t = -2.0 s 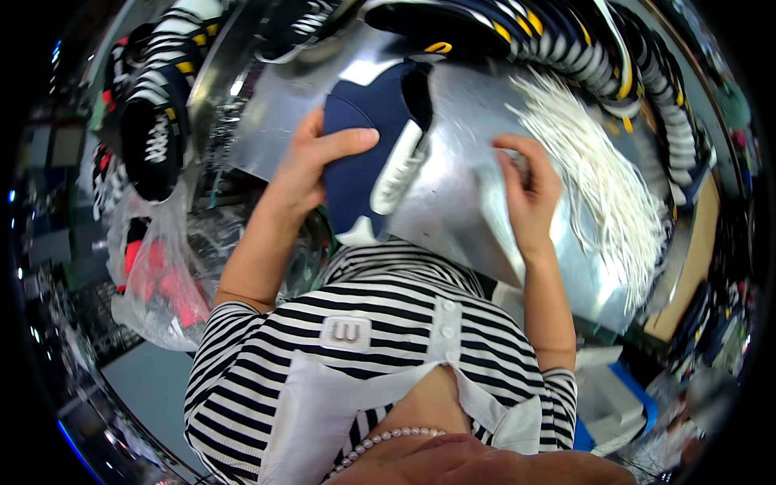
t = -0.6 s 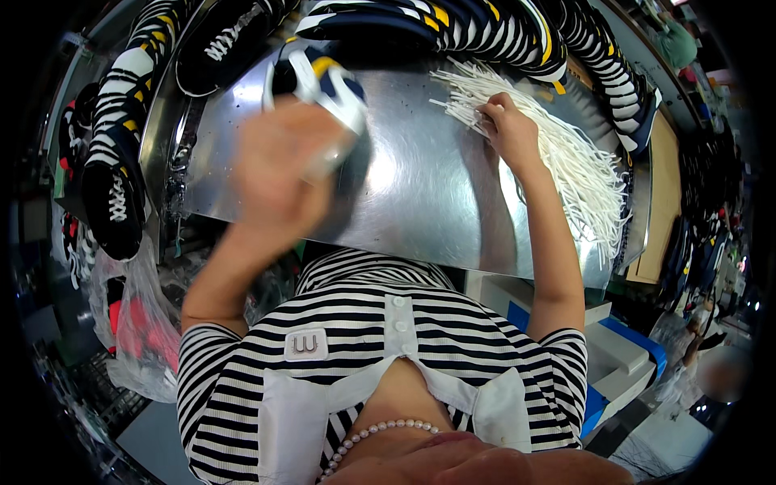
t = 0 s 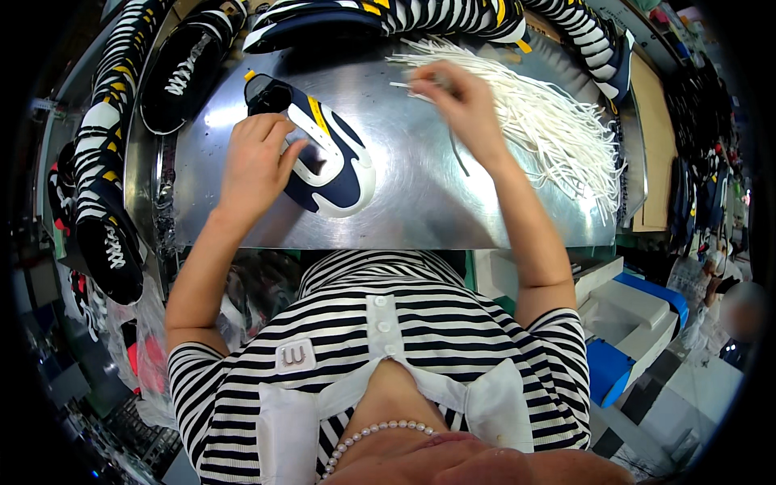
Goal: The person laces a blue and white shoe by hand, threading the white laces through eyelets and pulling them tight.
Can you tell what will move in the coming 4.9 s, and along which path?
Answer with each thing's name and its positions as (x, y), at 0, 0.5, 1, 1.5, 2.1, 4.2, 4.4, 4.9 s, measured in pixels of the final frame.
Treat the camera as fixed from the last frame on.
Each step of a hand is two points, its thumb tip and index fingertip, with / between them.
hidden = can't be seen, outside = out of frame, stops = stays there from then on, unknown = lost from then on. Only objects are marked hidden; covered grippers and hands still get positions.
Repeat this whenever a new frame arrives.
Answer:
navy and white shoe upper: (315, 148) (308, 169) (298, 140) (296, 147) (305, 142) (246, 105) (327, 148) (321, 149)
white shoelace: (418, 85) (343, 182) (553, 217) (349, 162) (362, 170) (384, 155) (392, 206) (370, 159)
lacing hook tool with wrapped handle: (444, 82) (395, 153) (602, 211) (366, 134) hidden hidden hidden (386, 121)
left hand: (295, 144)/(292, 128) (317, 155)/(310, 150) (286, 113)/(310, 127) (316, 129)/(338, 138) (337, 138)/(344, 131) (253, 85)/(247, 71) (337, 159)/(335, 144) (358, 152)/(346, 146)
right hand: (406, 93)/(403, 87) (370, 153)/(364, 156) (554, 206)/(558, 202) (341, 136)/(346, 122) (361, 149)/(369, 131) (451, 258)/(449, 251) (431, 215)/(429, 210) (361, 123)/(363, 116)

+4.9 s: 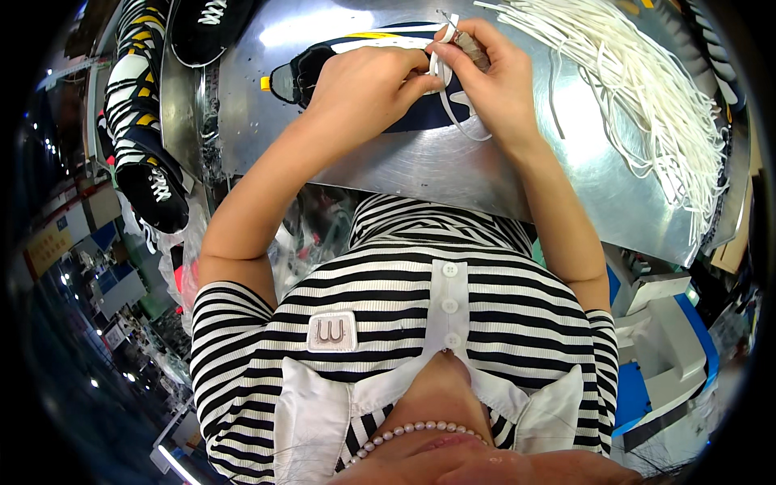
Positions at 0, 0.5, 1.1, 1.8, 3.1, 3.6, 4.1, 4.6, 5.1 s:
navy and white shoe upper: (382, 75) (392, 75) (395, 77) (372, 68) (404, 87) (444, 81) (433, 75) (451, 83) (448, 103)
white shoelace: (445, 95) (472, 42) (474, 44) (443, 129) (406, 87) (349, 57) (454, 81) (428, 75) (495, 79)
lacing hook tool with wrapped handle: (470, 48) (477, 110) (456, 99) (519, 48) (541, 87) (563, 96) (559, 80) (554, 64) (557, 103)
left hand: (431, 83)/(416, 73) (429, 78)/(412, 76) (428, 91)/(422, 81) (406, 109)/(409, 88) (275, 43)/(273, 38) (226, 72)/(227, 67) (423, 66)/(421, 67) (408, 72)/(417, 75) (520, 74)/(520, 71)
right hand: (436, 48)/(439, 38) (455, 101)/(464, 98) (457, 103)/(467, 102) (477, 63)/(499, 35) (504, 94)/(519, 63) (534, 91)/(550, 73) (481, 72)/(510, 64) (529, 50)/(520, 54) (533, 95)/(521, 76)

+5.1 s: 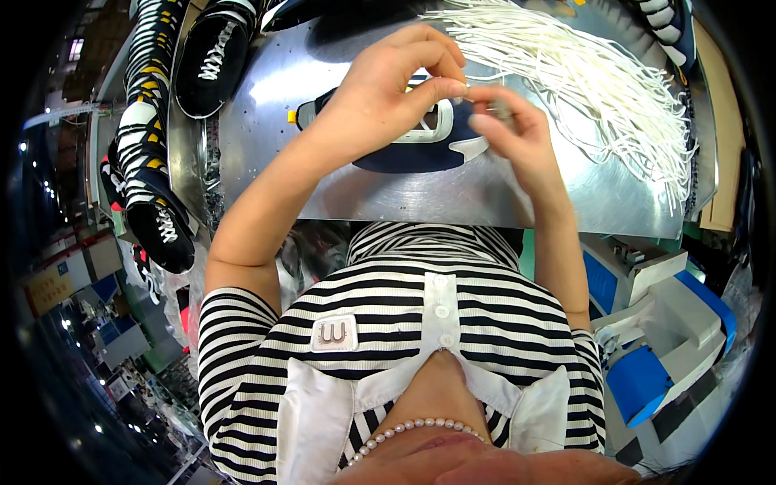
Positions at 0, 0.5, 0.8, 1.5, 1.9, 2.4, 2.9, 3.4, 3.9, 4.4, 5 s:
navy and white shoe upper: (406, 127) (389, 130) (391, 119) (388, 124) (399, 127) (395, 128) (398, 128) (393, 126) (396, 122) (391, 130) (392, 141)
white shoelace: (443, 103) (422, 113) (444, 126) (438, 138) (434, 148) (445, 129) (256, 91) (430, 113) (430, 116) (431, 126) (411, 152)
lacing hook tool with wrapped handle: (500, 113) (457, 106) (465, 106) (466, 123) (462, 108) (457, 91) (451, 110) (444, 128) (438, 147) (469, 168) (430, 141)
left hand: (458, 94)/(458, 92) (398, 88)/(406, 120) (416, 101)/(414, 113) (420, 122)/(417, 118) (421, 129)/(425, 127) (423, 119)/(419, 108) (152, 133)/(150, 121) (402, 150)/(395, 142) (407, 142)/(397, 128) (403, 158)/(399, 145) (405, 174)/(401, 166)
right hand: (478, 111)/(467, 98) (436, 113)/(430, 93) (436, 118)/(442, 91) (447, 125)/(452, 120) (432, 127)/(439, 123) (440, 90)/(444, 81) (441, 79)/(452, 75) (451, 124)/(452, 109) (434, 150)/(441, 143) (453, 163)/(461, 155) (416, 146)/(408, 130)

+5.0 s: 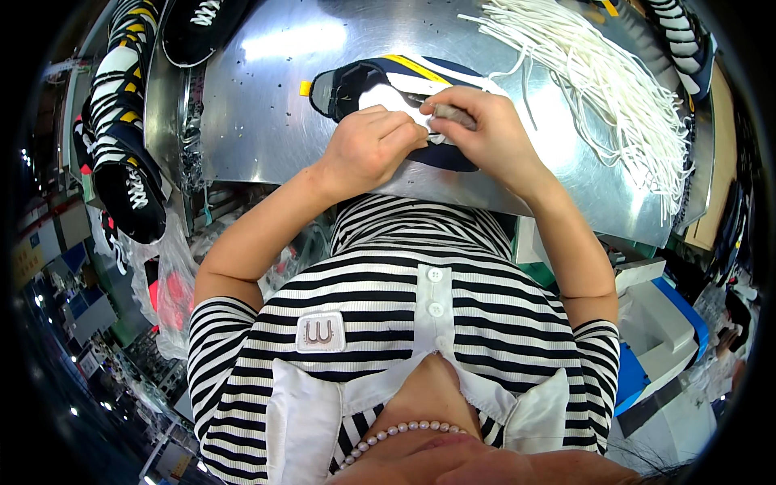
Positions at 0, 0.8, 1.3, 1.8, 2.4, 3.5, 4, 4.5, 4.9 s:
navy and white shoe upper: (412, 109) (409, 109) (404, 110) (411, 99) (418, 97) (416, 83) (408, 84) stops
white shoelace: (432, 124) (440, 113) (437, 113) (454, 94) (456, 93) (465, 84) (459, 80) (459, 80) (453, 82)
lacing hook tool with wrapped handle: (453, 115) (458, 72) (475, 107) (532, 92) (510, 83) (507, 81) (503, 78) (510, 79) (499, 80)
left hand: (418, 147)/(417, 138) (417, 96)/(404, 73) (414, 101)/(403, 79) (403, 92)/(400, 67) (432, 134)/(424, 104) (433, 99)/(430, 86) (442, 112)/(425, 88) (440, 115)/(427, 87) (446, 118)/(431, 89)
right hand: (437, 119)/(430, 101) (434, 77)/(433, 74) (451, 105)/(458, 99) (496, 91)/(502, 80) (491, 88)/(492, 73) (476, 73)/(472, 65) (473, 64)/(472, 56) (477, 68)/(477, 60) (469, 69)/(469, 67)

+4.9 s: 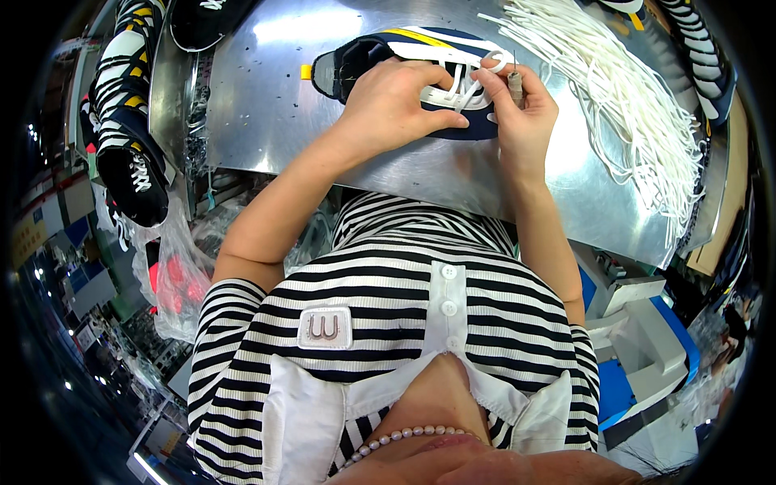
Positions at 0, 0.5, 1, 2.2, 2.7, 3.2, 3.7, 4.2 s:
navy and white shoe upper: (421, 82) (425, 81) (419, 82) (427, 98) (407, 96) (400, 98) (403, 91) (412, 99)
white shoelace: (467, 85) (473, 81) (463, 85) (502, 100) (440, 93) (441, 99) (423, 108) (443, 103)
lacing hook tool with wrapped handle: (515, 86) (493, 126) (471, 128) hidden (471, 58) (482, 99) (484, 87) (485, 77)
left hand: (457, 121)/(443, 89) (455, 109)/(438, 90) (451, 124)/(439, 105) (435, 137)/(437, 124) (423, 77)/(410, 50) (429, 92)/(412, 56) (419, 92)/(427, 58) (435, 95)/(430, 48)
right hand: (485, 73)/(485, 70) (483, 121)/(493, 111) (464, 117)/(473, 118) unknown

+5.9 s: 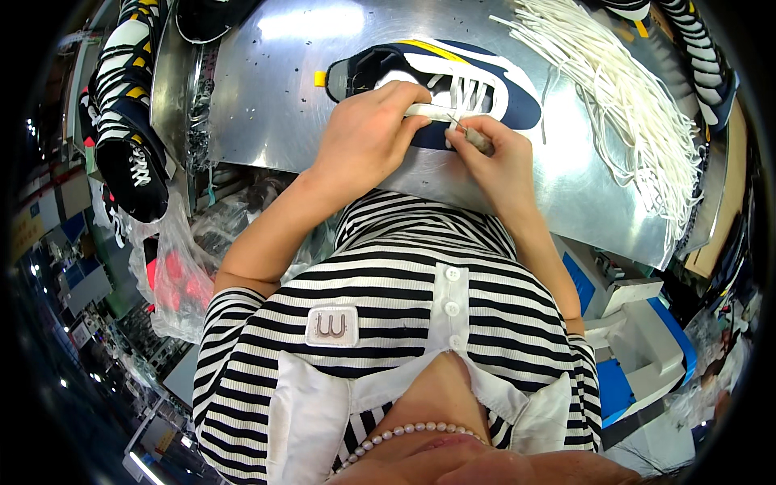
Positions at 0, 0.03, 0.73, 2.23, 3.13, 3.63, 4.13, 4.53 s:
navy and white shoe upper: (434, 91) (435, 91) (434, 90) (433, 111) (435, 112) (438, 121) (440, 118) (432, 109)
white shoelace: (461, 96) (461, 95) (462, 95) (464, 110) (479, 118) (473, 125) (466, 113) (464, 101)
lacing hook tool with wrapped handle: (477, 138) (476, 136) (483, 144) (533, 85) (531, 85) stops
left hand: (424, 119)/(422, 98) (425, 118)/(424, 97) (447, 118)/(434, 96) (423, 141)/(415, 120) (464, 104)/(482, 96) (461, 106)/(468, 101) (463, 95)/(472, 90) (465, 69)/(465, 66)
right hand: (452, 136)/(458, 129) (450, 133)/(457, 127) (466, 139)/(476, 131) (516, 78)/(515, 76) (515, 77)/(513, 74) stops

